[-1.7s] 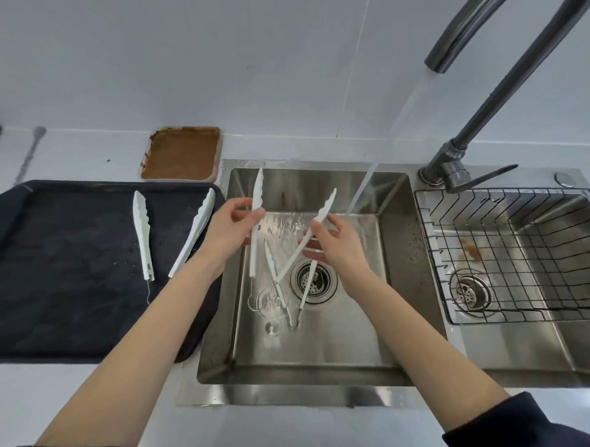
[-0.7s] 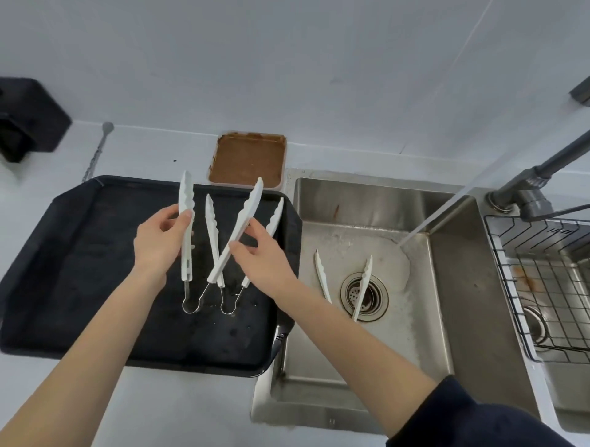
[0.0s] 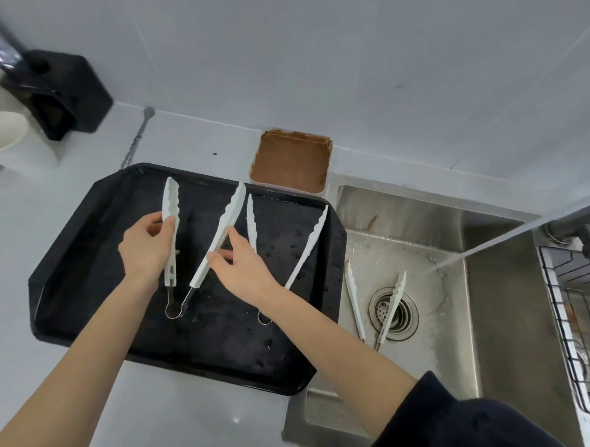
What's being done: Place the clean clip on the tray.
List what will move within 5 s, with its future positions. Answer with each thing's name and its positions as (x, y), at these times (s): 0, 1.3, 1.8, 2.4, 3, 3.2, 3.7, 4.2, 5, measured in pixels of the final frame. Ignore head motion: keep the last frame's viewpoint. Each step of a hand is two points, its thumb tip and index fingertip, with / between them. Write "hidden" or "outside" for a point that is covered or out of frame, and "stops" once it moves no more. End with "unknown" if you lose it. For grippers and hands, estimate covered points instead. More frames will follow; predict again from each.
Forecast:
white plastic tongs: (217, 241) (197, 247) stops
white plastic tongs: (393, 308) (393, 308) (393, 308) (407, 305) (395, 306) (400, 306) (478, 299) (494, 304) (502, 269)
left hand: (173, 214)/(171, 211) (258, 202)/(240, 183) (376, 225)/(364, 202) (379, 279)/(364, 263) (366, 302)/(357, 300) (372, 295)/(364, 291) (436, 271)/(428, 261) (495, 266)/(475, 253) (443, 249)/(442, 247)
right hand: (209, 253)/(217, 230) (316, 231)/(317, 213) (427, 268)/(425, 249) (409, 301)/(407, 294) (389, 313)/(388, 310) (391, 313)/(391, 312) (455, 300)/(456, 299) (471, 302)/(472, 304) (488, 272)/(489, 269)

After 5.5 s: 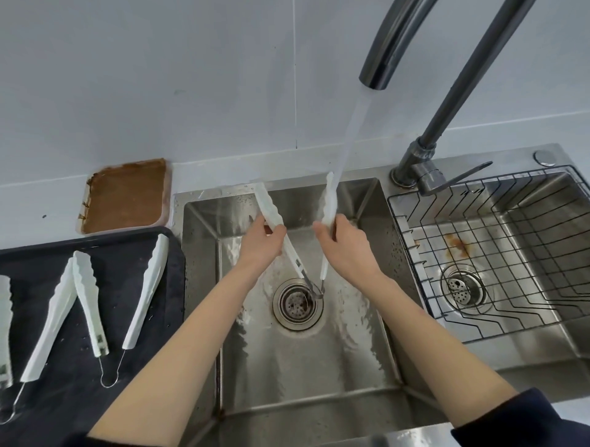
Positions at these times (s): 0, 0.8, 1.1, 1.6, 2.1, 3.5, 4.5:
white plastic tongs: (327, 226) (359, 224) (329, 219) (331, 200) (355, 215) (325, 295) outside
left hand: (280, 225)/(281, 218) (333, 209)/(327, 184) (281, 209)/(280, 202) (288, 213)/(277, 193) (312, 219)/(307, 208) (274, 249)/(269, 253) (46, 303)/(55, 288)
right hand: (316, 220)/(325, 232) (348, 225)/(342, 227) (318, 218)/(323, 220) (325, 187)/(323, 204) (352, 198)/(344, 203) (325, 255)/(324, 261) (113, 301)/(131, 287)

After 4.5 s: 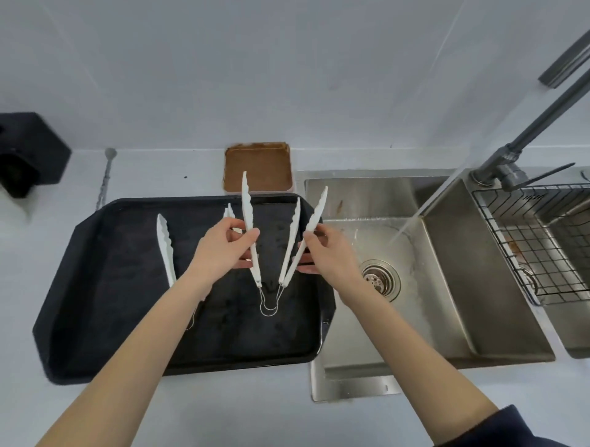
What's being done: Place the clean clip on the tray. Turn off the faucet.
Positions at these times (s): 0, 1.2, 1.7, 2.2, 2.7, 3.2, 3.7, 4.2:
white plastic tongs: (305, 240) (139, 257) (160, 261) (161, 243) stops
left hand: (253, 226)/(246, 221) (78, 261)/(74, 261) (97, 265)/(100, 263) (111, 256)/(108, 255) (178, 225)/(170, 202) (312, 214)/(298, 189) (421, 217)/(401, 191) (505, 203)/(491, 178)
right hand: (303, 231)/(301, 228) (116, 275)/(126, 254) (133, 280)/(141, 279) (140, 268)/(149, 268) (221, 245)/(230, 221) (336, 240)/(344, 215) (443, 234)/(444, 211) (523, 212)/(519, 193)

